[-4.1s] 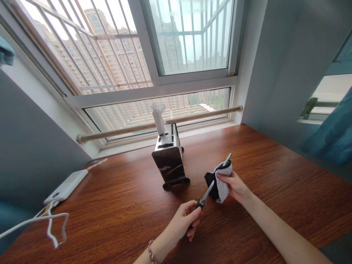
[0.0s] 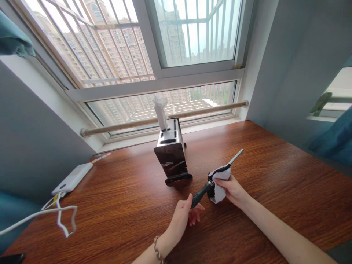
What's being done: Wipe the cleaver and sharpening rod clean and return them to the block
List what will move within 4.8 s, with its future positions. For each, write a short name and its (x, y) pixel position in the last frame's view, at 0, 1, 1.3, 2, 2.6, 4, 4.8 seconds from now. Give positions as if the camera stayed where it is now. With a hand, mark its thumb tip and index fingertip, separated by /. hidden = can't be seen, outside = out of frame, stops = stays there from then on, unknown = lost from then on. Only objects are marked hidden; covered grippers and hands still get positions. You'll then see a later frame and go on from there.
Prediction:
black-handled sharpening rod: (212, 183) (211, 183) (209, 181) (213, 187) (204, 178) (216, 188) (211, 186)
grey and black cloth: (219, 184) (217, 188) (216, 189) (211, 199) (209, 182) (231, 163) (238, 160)
left hand: (191, 193)/(202, 208) (202, 202)/(202, 203) (194, 194)/(202, 206) (194, 199)/(199, 213) (198, 197)/(197, 203) (204, 206)/(202, 213) (193, 197)/(195, 205)
right hand: (214, 181)/(213, 175) (211, 185)/(211, 181) (210, 187)/(210, 184) (211, 189)/(210, 183) (224, 170)/(211, 171) (241, 155)/(241, 154) (248, 159)/(249, 154)

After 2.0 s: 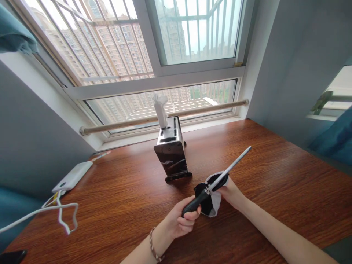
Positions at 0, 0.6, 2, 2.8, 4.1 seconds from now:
black-handled sharpening rod: (213, 185) (204, 176) (216, 186) (211, 184) (198, 173)
grey and black cloth: (211, 197) (209, 180) (231, 161) (238, 158) (220, 168)
left hand: (194, 197)/(199, 211) (198, 195)/(197, 201) (204, 204)/(202, 211) (193, 195)/(194, 203) (185, 188)/(190, 196)
right hand: (211, 187)/(210, 182) (224, 168)/(211, 169) (242, 154)/(241, 153) (248, 157)/(249, 152) (229, 163)/(227, 160)

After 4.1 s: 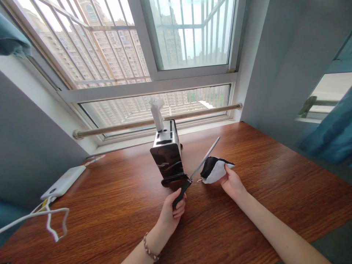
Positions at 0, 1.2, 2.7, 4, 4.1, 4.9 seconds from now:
black-handled sharpening rod: (194, 175) (206, 182) (123, 104) (150, 89) (158, 94) (162, 120)
grey and black cloth: (215, 169) (218, 167) (213, 190) (214, 186) stops
left hand: (181, 190)/(185, 197) (193, 199)/(192, 198) (17, 34)/(65, 57) (144, 41)/(147, 53) (160, 59)/(158, 68) (167, 113)/(166, 109)
right hand: (223, 164)/(222, 162) (224, 163)/(225, 161) (213, 177)/(211, 177) (217, 172)/(214, 173) stops

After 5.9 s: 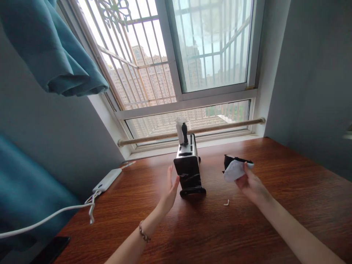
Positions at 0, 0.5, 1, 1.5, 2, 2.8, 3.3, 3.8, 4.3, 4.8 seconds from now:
black-handled sharpening rod: (185, 134) (185, 134) (185, 134) (185, 134) (185, 134) (185, 134) (201, 132) (265, 123) (269, 122) (269, 122)
grey and black cloth: (235, 168) (212, 173) (231, 205) (229, 202) (236, 219) (249, 241) (249, 241) (249, 241) (242, 235) (232, 175)
black and steel knife block: (189, 166) (189, 166) (189, 166) (189, 166) (189, 166) (188, 167) (207, 161) (265, 154) (268, 156) (268, 156)
left hand: (177, 174)/(173, 164) (184, 178)/(185, 170) (181, 181)/(184, 174) (209, 218)/(215, 210) (256, 263)/(258, 247) (189, 185)/(180, 171) unknown
right hand: (242, 164)/(238, 162) (218, 162)/(215, 165) (231, 219)/(223, 215) (228, 196)/(234, 209) (227, 208)/(225, 207) (206, 195)/(203, 179) (223, 178)/(218, 172) (287, 172)/(281, 167) (249, 226)/(246, 201) (227, 178)/(226, 167)

